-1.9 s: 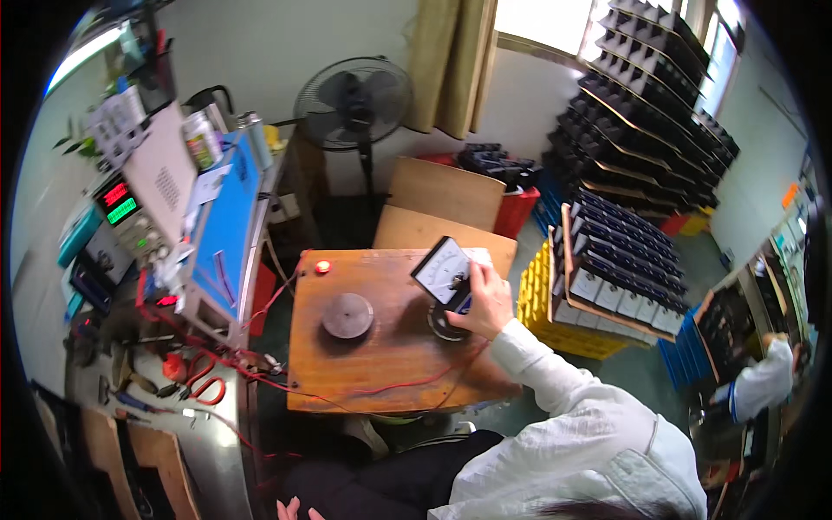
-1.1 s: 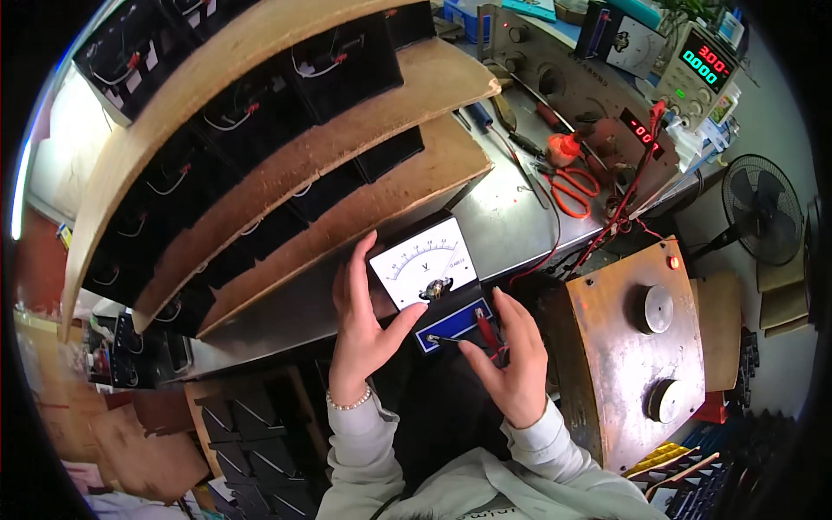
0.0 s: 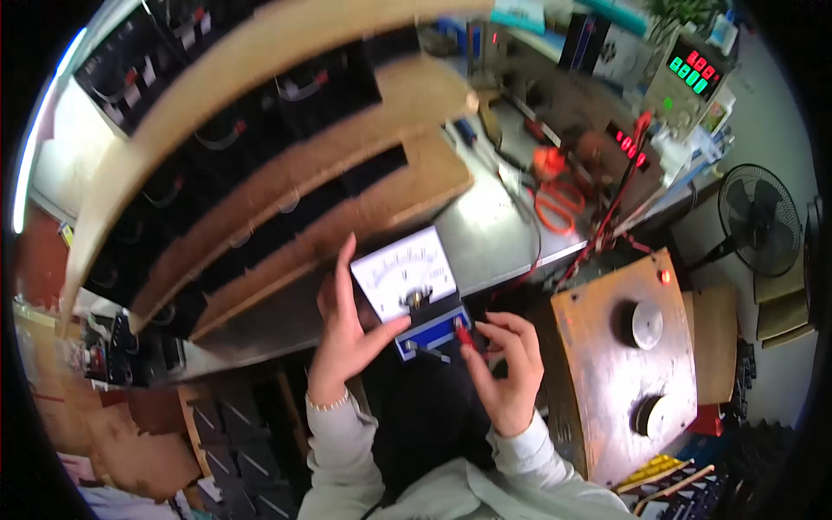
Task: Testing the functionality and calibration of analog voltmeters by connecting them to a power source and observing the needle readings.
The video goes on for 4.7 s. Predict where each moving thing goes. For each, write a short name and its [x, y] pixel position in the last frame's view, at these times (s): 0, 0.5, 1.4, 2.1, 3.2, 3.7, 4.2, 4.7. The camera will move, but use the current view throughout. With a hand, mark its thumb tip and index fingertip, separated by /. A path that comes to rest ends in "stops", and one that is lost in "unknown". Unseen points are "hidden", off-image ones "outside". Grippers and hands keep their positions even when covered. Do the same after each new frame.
analog voltmeter: [410, 286] [621, 309] [432, 309] [418, 278] [422, 280] [425, 284] [433, 274] [245, 413]
red alligator clip lead: [464, 335] hidden hidden [471, 330] [495, 339] [448, 373] [458, 407] [490, 390]
black alligator clip lead: [429, 352] [429, 352] [429, 352] [429, 352] [429, 352] [437, 357] [441, 398] [449, 395]
left hand: [409, 323]/[355, 241] [474, 373]/[467, 328] [431, 355]/[370, 304] [416, 310]/[358, 226] [417, 308]/[351, 237] [423, 311]/[367, 236] [422, 298]/[371, 228] [274, 444]/[222, 435]
right hand: [465, 350]/[486, 324] [581, 334]/[646, 316] [440, 356]/[496, 278] [466, 346]/[482, 331] [486, 345]/[502, 342] [444, 373]/[452, 363] [449, 411]/[456, 398] [479, 393]/[482, 383]

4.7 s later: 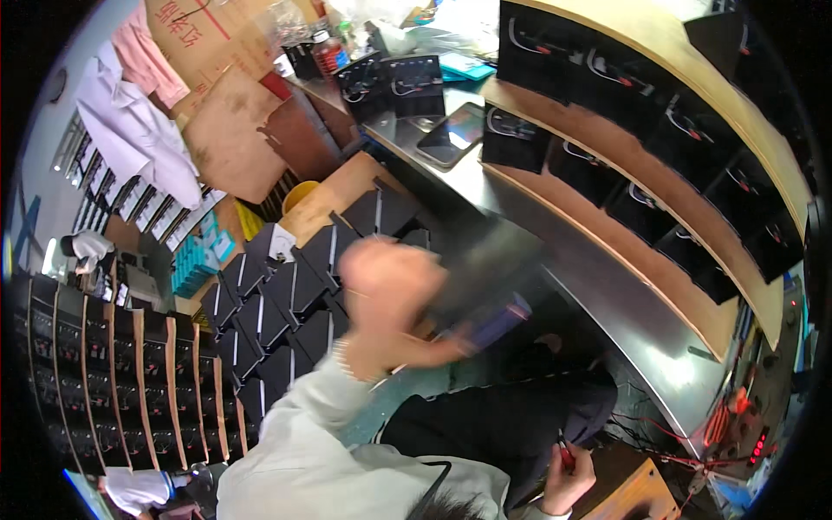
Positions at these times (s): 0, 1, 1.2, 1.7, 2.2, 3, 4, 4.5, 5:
analog voltmeter: [484, 279] [295, 228] [288, 238] hidden hidden hidden hidden hidden hidden
analog voltmeter: hidden hidden hidden hidden hidden [763, 198] [661, 363] [656, 358] [654, 348]
red alligator clip lead: [567, 456] [568, 447] [571, 455] [575, 451] [575, 465] [580, 462] [628, 427] [638, 422] [646, 421]
black alligator clip lead: [580, 440] [560, 437] [569, 441] [596, 451] [601, 471] [608, 459] [664, 411] [666, 418] [666, 418]
left hand: [457, 324]/[449, 271] [284, 203]/[286, 199] [297, 216]/[297, 215] [454, 278]/[508, 214] unknown
right hand: [558, 449]/[568, 446] [561, 442]/[572, 439] [569, 443]/[577, 442] [574, 443]/[584, 444] [575, 460]/[584, 459] [574, 458]/[586, 460] [615, 420]/[626, 426] [630, 425]/[638, 433] [639, 412]/[676, 413]

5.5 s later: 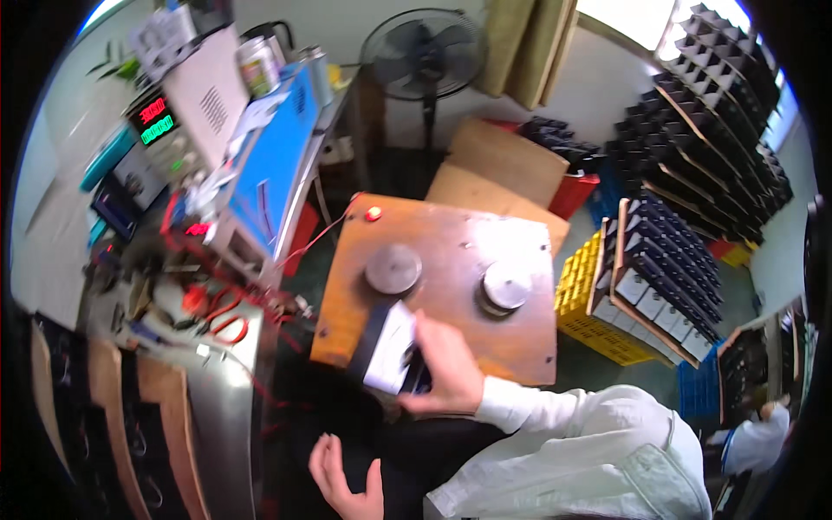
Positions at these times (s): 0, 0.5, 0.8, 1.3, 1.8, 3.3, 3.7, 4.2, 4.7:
analog voltmeter: [393, 348] [514, 261] [511, 261] [511, 262] [524, 253] [249, 465] [327, 396] [428, 223] [337, 361]
left hand: [366, 459]/[339, 441] [406, 440]/[395, 412] [416, 452]/[402, 425] [412, 454]/[397, 428] [410, 460]/[384, 433] [271, 479]/[202, 482] [343, 475]/[304, 473] [337, 467]/[338, 464] [329, 481]/[281, 487]
right hand: [408, 392]/[421, 317] [494, 294]/[545, 258] [492, 295]/[543, 258] [495, 295]/[545, 256] [509, 288]/[548, 249] [295, 472]/[254, 426] [350, 426]/[336, 346] [415, 260]/[446, 208] [349, 407]/[335, 330]

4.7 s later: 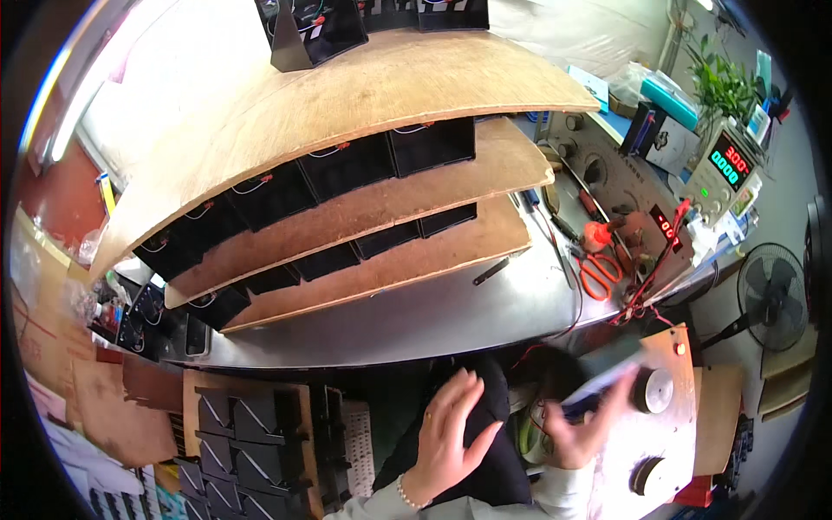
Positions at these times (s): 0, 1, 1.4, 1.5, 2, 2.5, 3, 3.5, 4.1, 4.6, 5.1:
analog voltmeter: [591, 377] [461, 327] [467, 326] [464, 328] [395, 373] [278, 438] [168, 417] [196, 434] hidden hidden hidden
analog voltmeter: [312, 31] [312, 31] [312, 31] [312, 31] [312, 31] [312, 31] [312, 31] [312, 31] [313, 15] [452, 73] [436, 314]
red alligator clip lead: hidden [504, 378] [509, 379] [508, 379] [500, 426] [394, 474] [499, 417] [546, 336] [533, 287] [544, 306] [542, 433]
black alligator clip lead: [469, 390] [469, 390] [469, 390] [469, 390] [472, 419] [364, 473] [477, 412] [533, 326] [520, 279] [530, 297] [529, 425]
left hand: [496, 420]/[477, 381] [455, 355]/[412, 273] [461, 355]/[420, 272] [459, 357]/[414, 279] [411, 397]/[338, 365] [304, 460]/[238, 448] [176, 425]/[145, 414] [197, 436]/[172, 431] outside [168, 176]/[191, 80] [443, 377]/[452, 361]
right hand: [556, 403]/[630, 369] [500, 388]/[513, 377] [503, 390]/[517, 380] [500, 386]/[514, 376] [474, 421]/[480, 411] [370, 482]/[368, 469] [475, 418]/[485, 413] [521, 334]/[537, 329] [515, 282]/[526, 291] [518, 303]/[530, 303] [517, 428]/[528, 423]

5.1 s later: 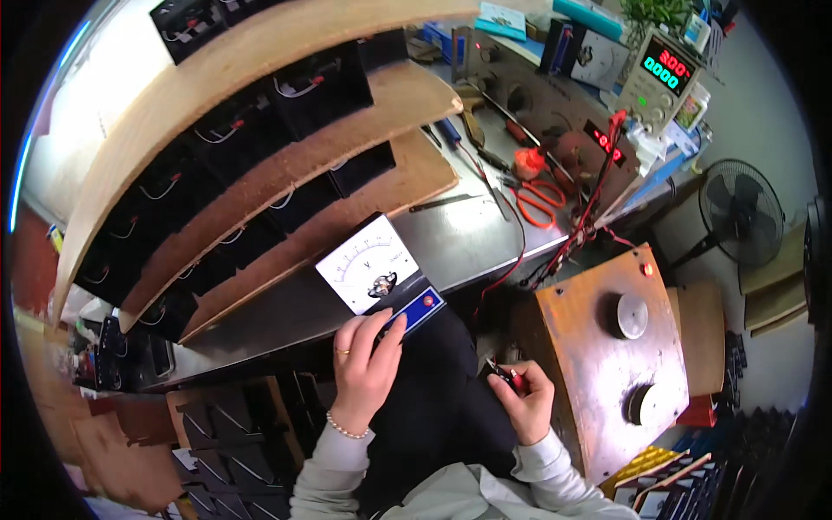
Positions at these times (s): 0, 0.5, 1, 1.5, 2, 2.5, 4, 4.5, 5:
analog voltmeter: [378, 274] [400, 274] [401, 276] [387, 280] [390, 275] [436, 322] [653, 393] [657, 396] [470, 325]
red alligator clip lead: [516, 380] [432, 357] [423, 359] [466, 329] [449, 321] hidden hidden hidden hidden
black alligator clip lead: [501, 373] [409, 345] stops
left hand: [396, 338]/[399, 319] [394, 309]/[342, 232] [386, 301]/[330, 227] [386, 304]/[329, 231] [388, 301]/[332, 228] [447, 354]/[427, 294] [491, 425]/[485, 421] [469, 416]/[479, 389] [456, 371]/[406, 316]
right hand: [488, 378]/[499, 371] [417, 354]/[429, 347] [406, 358]/[421, 347] [463, 336]/[476, 328] [447, 333]/[461, 326] [424, 372]/[500, 301] [632, 398]/[677, 410] [635, 401]/[675, 406] [469, 368]/[529, 292]

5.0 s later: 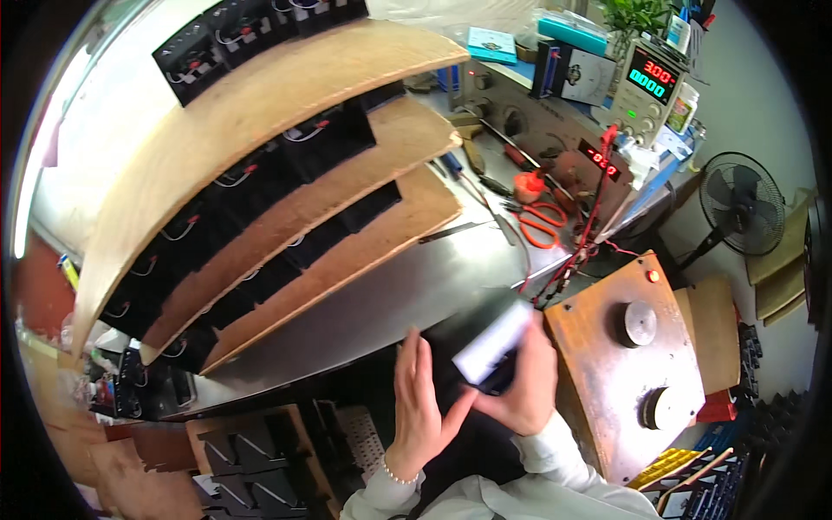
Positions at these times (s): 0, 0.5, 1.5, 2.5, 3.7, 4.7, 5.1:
analog voltmeter: [485, 343] [409, 307] [435, 322] [654, 362] [399, 314] [269, 425] [162, 472]
red alligator clip lead: hidden [463, 352] hidden hidden [457, 362] [459, 428] [508, 380]
black alligator clip lead: [423, 368] [423, 368] [423, 368] [423, 368] [423, 368] [417, 438] [474, 388]
left hand: [472, 389]/[421, 338] [409, 340]/[355, 267] [434, 352]/[390, 286] [483, 419]/[485, 385] [402, 343]/[345, 278] [288, 443]/[229, 449] [169, 495]/[141, 468]
right hand: [485, 385]/[539, 308] [455, 362]/[474, 315] [430, 374]/[489, 310] [612, 386]/[669, 370] [455, 378]/[464, 360] [437, 429]/[439, 417] [487, 384]/[487, 372]

